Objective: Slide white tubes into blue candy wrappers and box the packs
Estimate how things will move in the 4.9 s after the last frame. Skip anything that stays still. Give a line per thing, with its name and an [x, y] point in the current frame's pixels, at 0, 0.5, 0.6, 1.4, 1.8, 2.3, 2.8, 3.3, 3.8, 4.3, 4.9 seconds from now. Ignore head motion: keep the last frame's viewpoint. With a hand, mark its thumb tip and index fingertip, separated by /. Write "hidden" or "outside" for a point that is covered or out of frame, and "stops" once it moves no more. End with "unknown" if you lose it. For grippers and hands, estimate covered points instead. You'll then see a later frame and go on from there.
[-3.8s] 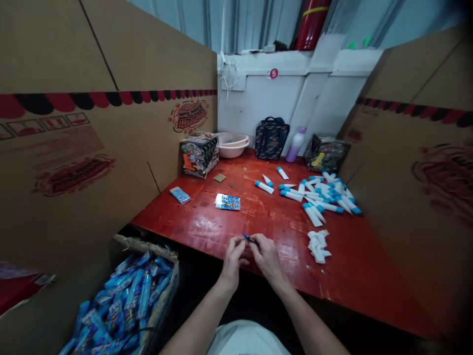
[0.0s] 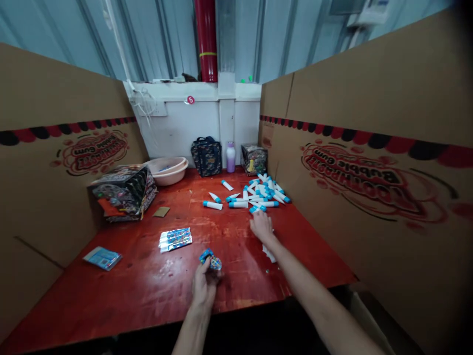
blue candy wrapper: [211, 260] [207, 260] [208, 260] [211, 271] [213, 271] [209, 270] [203, 291] [175, 299] hidden hidden hidden
white tube with blue cap: [258, 214] [247, 230] [241, 242] [231, 275] [228, 278] [217, 273] [213, 292] hidden hidden hidden hidden
blue candy wrapper: hidden hidden hidden hidden hidden hidden hidden hidden hidden [195, 269] [215, 297]
blue candy wrapper: hidden hidden hidden hidden hidden hidden hidden hidden hidden [184, 278] [192, 273]
left hand: [213, 257]/[211, 259] [207, 258]/[207, 260] [207, 258]/[207, 259] [211, 271]/[213, 268] [218, 273]/[223, 270] [217, 277]/[225, 274] [196, 274]/[199, 272] [174, 291]/[174, 287] unknown
right hand: [253, 221]/[251, 219] [245, 232]/[244, 230] [240, 244]/[237, 240] [237, 285]/[229, 271] [231, 285]/[222, 271] [224, 283]/[223, 290] [211, 303]/[214, 308] [183, 315]/[194, 326] [181, 248]/[176, 247] [198, 277]/[193, 274] [218, 300]/[216, 306]

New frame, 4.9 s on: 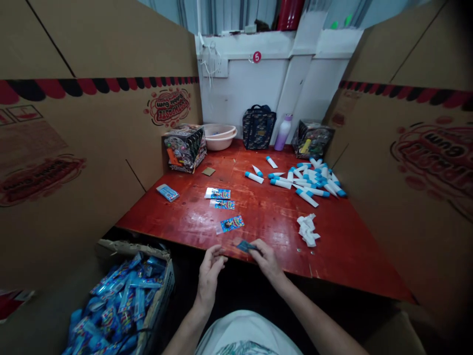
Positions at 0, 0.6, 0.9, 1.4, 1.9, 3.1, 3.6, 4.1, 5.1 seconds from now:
blue candy wrapper: [247, 247] [250, 224] [243, 205] [226, 197] [228, 208] [231, 225] [244, 237] [243, 238] [240, 233]
white tube with blue cap: [254, 177] [254, 177] [254, 177] [250, 179] [253, 208] [267, 235] [260, 229] [258, 239] [256, 244]
left hand: [223, 255]/[223, 247] [251, 222]/[250, 222] [242, 198]/[241, 204] [225, 192]/[225, 197] [227, 202]/[229, 205] [236, 221]/[236, 227] [243, 228]/[244, 233] [241, 228]/[241, 235] [233, 224]/[234, 228]
right hand: [249, 250]/[246, 253] [251, 225]/[257, 234] [246, 199]/[246, 211] [248, 180]/[247, 179] [249, 214]/[245, 205] [269, 240]/[266, 226] [253, 234]/[255, 229] [253, 245]/[250, 236] [256, 248]/[251, 235]

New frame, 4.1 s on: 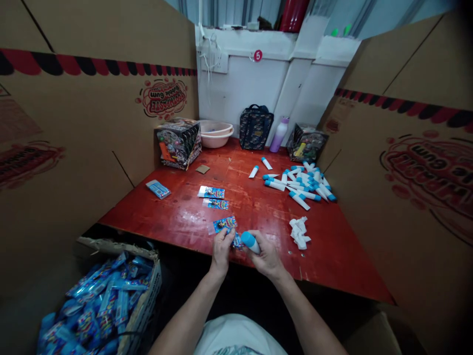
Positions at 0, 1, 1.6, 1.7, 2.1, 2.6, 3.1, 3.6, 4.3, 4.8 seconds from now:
blue candy wrapper: [236, 241] [233, 235] [233, 235] [231, 232] [225, 227] [227, 233] [223, 242] [209, 242] hidden hidden
white tube with blue cap: [251, 243] [248, 247] [243, 246] [241, 245] [237, 243] [231, 241] [227, 250] hidden hidden hidden
blue candy wrapper: [224, 224] [224, 224] [224, 224] [224, 224] [224, 224] [224, 224] [224, 224] [224, 224] [223, 220] [241, 222]
left hand: [234, 230]/[234, 237] [226, 226]/[227, 230] [229, 229]/[234, 231] [232, 230]/[238, 234] [232, 233]/[240, 235] [230, 231]/[233, 232] [217, 230]/[221, 229] [211, 239]/[210, 236] [151, 260]/[143, 251] [239, 219]/[239, 219]
right hand: [246, 248]/[244, 239] [249, 252]/[244, 238] [243, 253]/[238, 233] [242, 251]/[238, 232] [242, 248]/[241, 255] [236, 245]/[233, 245] [232, 257]/[233, 261] [224, 254]/[223, 260] [230, 223]/[231, 226] [246, 226]/[245, 225]

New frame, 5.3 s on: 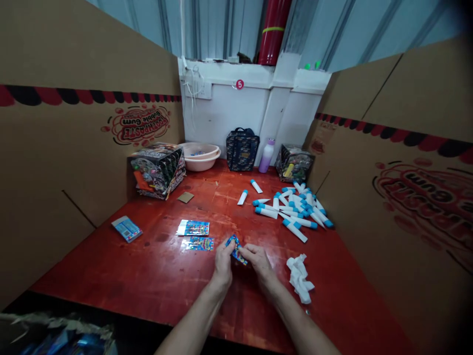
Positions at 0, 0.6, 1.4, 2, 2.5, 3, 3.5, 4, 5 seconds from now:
blue candy wrapper: [236, 250] [220, 234] [204, 288] [207, 314] [203, 309] [207, 282] [207, 274] [210, 284] [191, 293]
white tube with blue cap: [267, 212] [264, 215] [227, 303] [240, 315] [231, 313] [232, 295] [225, 289] [229, 300] [220, 302]
left hand: [237, 239]/[236, 248] [221, 229]/[222, 239] [205, 268]/[208, 276] [208, 287]/[209, 290] [213, 291]/[217, 287] [220, 277]/[224, 275] [218, 276]/[231, 272] [220, 284]/[234, 274] [203, 282]/[210, 279]
right hand: [238, 250]/[240, 261] [262, 216]/[262, 214] [228, 310]/[224, 288] [245, 328]/[238, 299] [241, 324]/[231, 296] [234, 301]/[233, 278] [227, 294]/[227, 268] [228, 304]/[226, 276] [227, 309]/[224, 313]

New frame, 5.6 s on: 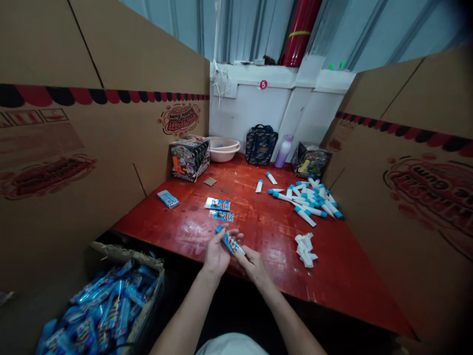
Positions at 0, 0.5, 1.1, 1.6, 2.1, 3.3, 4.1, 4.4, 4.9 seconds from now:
blue candy wrapper: [229, 241] [231, 247] [177, 246] [125, 268] hidden hidden hidden hidden hidden
blue candy wrapper: [222, 215] [222, 215] [222, 215] [223, 218] [234, 239] [232, 205] [237, 220] [237, 229] [242, 233]
white tube with blue cap: [259, 185] [259, 185] [259, 185] [259, 185] [259, 185] [259, 186] [256, 229] [253, 245] [256, 250]
left hand: [228, 231]/[230, 229] [231, 239]/[232, 239] [187, 245]/[179, 239] [136, 268]/[123, 266] [236, 236]/[239, 235] [230, 201]/[230, 206] [233, 213]/[237, 218] [232, 220]/[234, 226] [238, 224]/[242, 229]
right hand: [236, 254]/[236, 262] [237, 258]/[236, 264] [221, 232]/[219, 238] [229, 219]/[229, 224] [239, 238]/[240, 245] [257, 185]/[258, 182] [256, 234]/[257, 224] [258, 255]/[253, 240] [264, 260]/[256, 243]

